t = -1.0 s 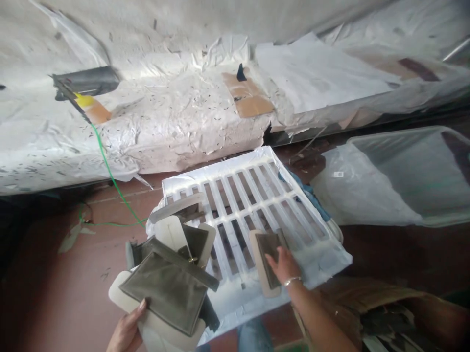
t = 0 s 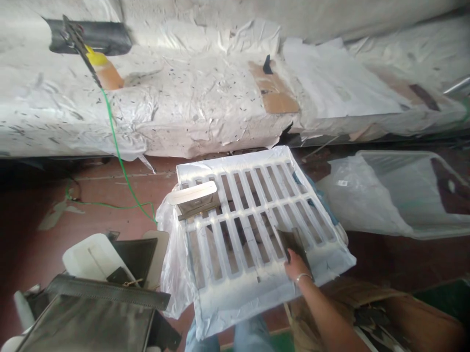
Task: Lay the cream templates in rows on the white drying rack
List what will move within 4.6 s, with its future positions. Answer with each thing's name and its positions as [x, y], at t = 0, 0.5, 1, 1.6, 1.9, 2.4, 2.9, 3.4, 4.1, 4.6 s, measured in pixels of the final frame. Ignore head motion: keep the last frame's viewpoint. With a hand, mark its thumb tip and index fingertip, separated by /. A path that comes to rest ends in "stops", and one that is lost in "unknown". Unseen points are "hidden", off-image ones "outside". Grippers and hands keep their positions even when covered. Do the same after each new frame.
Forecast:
olive pouch with cream template: [294, 250] [236, 253] [219, 255] [203, 258] [200, 259] [194, 272] [187, 259] [191, 253] [189, 250] [181, 252]
stack of olive pouches with cream templates: [110, 324] [74, 347] outside outside outside outside outside outside outside [99, 343]
right hand: [289, 259]/[288, 253] [244, 249]/[247, 254] [215, 251]/[220, 254] [199, 252]/[204, 260] [196, 255]/[199, 258] [189, 265]/[188, 270] [185, 247]/[182, 255] [179, 245]/[179, 249] [189, 251]/[195, 249] [213, 255]/[211, 253]

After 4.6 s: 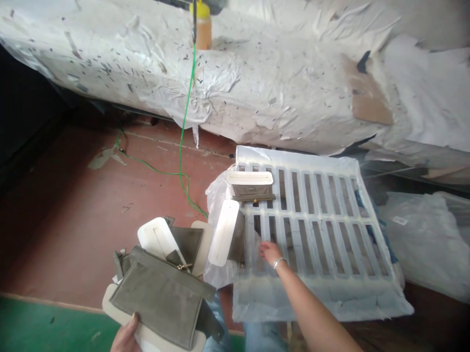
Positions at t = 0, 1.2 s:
olive pouch with cream template: [227, 234] [244, 236]
stack of olive pouches with cream templates: [162, 291] [209, 240]
left hand: [144, 319]/[142, 302] [193, 248]/[200, 241]
right hand: [262, 248]/[258, 246] [241, 241]/[239, 245]

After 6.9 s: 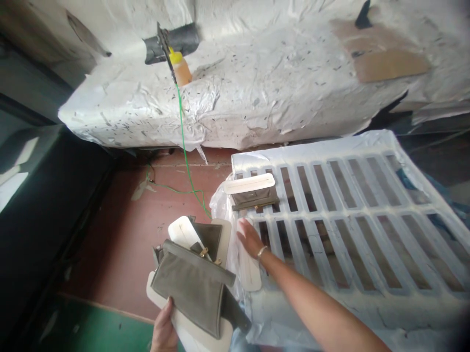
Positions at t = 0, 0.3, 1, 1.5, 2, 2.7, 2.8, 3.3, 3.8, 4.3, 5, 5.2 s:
olive pouch with cream template: [248, 258] hidden hidden hidden [245, 247] stops
stack of olive pouches with cream templates: [194, 286] [217, 281] [230, 284] [222, 289] [185, 288] [189, 287] [190, 288] [191, 290] [191, 290] [196, 284] [213, 280] [217, 258]
olive pouch with cream template: hidden hidden [255, 298] [245, 284] [293, 279] [270, 253] stops
left hand: [178, 300]/[181, 291] [199, 291]/[206, 284] [215, 281]/[221, 274] [218, 289]/[222, 283] [179, 294]/[179, 285] [182, 296]/[182, 287] [182, 297]/[183, 287] [182, 296]/[183, 286] [182, 296]/[183, 287] [187, 294]/[188, 285] [198, 281]/[204, 273] [205, 273]/[217, 266]
right hand: [241, 234]/[243, 222] [260, 252]/[257, 242] [269, 288]/[265, 273] [250, 293]/[246, 273] [291, 256]/[300, 271] [271, 246]/[272, 246] [270, 243]/[271, 244] unknown

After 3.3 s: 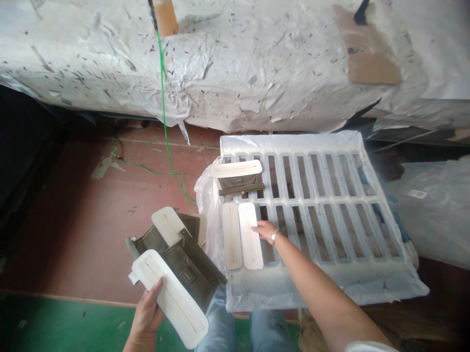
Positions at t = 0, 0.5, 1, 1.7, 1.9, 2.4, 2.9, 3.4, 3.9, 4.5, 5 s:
stack of olive pouches with cream templates: [175, 274] [175, 274] [180, 268] [201, 264] [206, 243] [214, 256] [223, 259] [221, 257] [218, 255] [218, 253] [208, 265]
olive pouch with cream template: hidden hidden hidden hidden hidden [229, 282] [303, 265] [271, 231] [267, 235] stops
left hand: [165, 281]/[165, 271] [165, 281]/[165, 272] [171, 278]/[170, 269] [186, 267]/[191, 257] [194, 259]/[206, 250] [196, 261]/[211, 256] [207, 259]/[208, 249] [206, 260]/[206, 249] [201, 258]/[201, 249] [203, 257]/[203, 247] [203, 261]/[206, 255]

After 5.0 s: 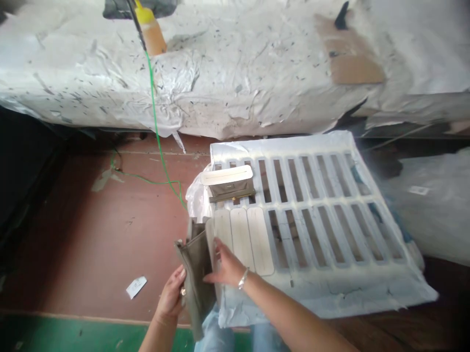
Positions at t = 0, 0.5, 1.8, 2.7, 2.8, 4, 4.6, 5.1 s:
stack of olive pouches with cream templates: [195, 274] [177, 263] [191, 265] [196, 262] [197, 262] [232, 253] [363, 279] [342, 260]
olive pouch with cream template: hidden [294, 242] [287, 238] [279, 239] [279, 239] [283, 241] stops
left hand: [189, 270]/[194, 263] [168, 270]/[167, 271] [184, 267]/[182, 272] [193, 265]/[189, 266] [194, 264]/[190, 264] [227, 261]/[218, 257] [354, 300]/[356, 283] [325, 272]/[323, 270]
right hand: [206, 282]/[216, 237] [304, 244]/[316, 224] [290, 233]/[293, 229] [281, 234]/[287, 229] [280, 234]/[286, 230] [291, 270]/[286, 261] unknown

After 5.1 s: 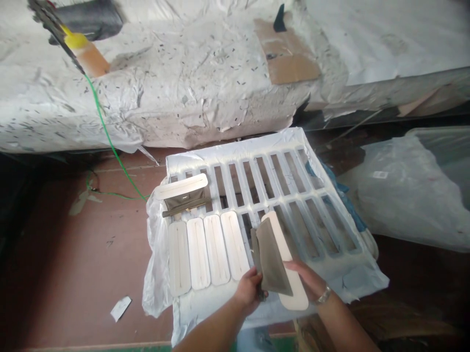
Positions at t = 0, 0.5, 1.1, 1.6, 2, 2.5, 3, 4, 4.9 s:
olive pouch with cream template: [184, 194] [184, 194] [184, 194] [184, 194] [184, 194] [184, 194] [184, 194] [187, 191] [167, 201]
stack of olive pouches with cream templates: [277, 259] [266, 240] [253, 243] [254, 243] [253, 238] [253, 239] [253, 239] [244, 228] [244, 228]
left hand: [264, 273]/[266, 271] [256, 256]/[258, 259] [241, 233]/[243, 237] [239, 232]/[240, 237] [239, 229]/[240, 234] [241, 232]/[239, 218] [244, 233]/[244, 218] [170, 191]/[168, 180] [155, 188]/[161, 192]
right hand: [282, 262]/[269, 255] [264, 232]/[261, 225] [249, 252]/[259, 237] [260, 247]/[261, 245] [259, 243]/[260, 241] [259, 243]/[260, 242] [259, 242]/[265, 240] [197, 196]/[205, 194] [179, 195]/[180, 192]

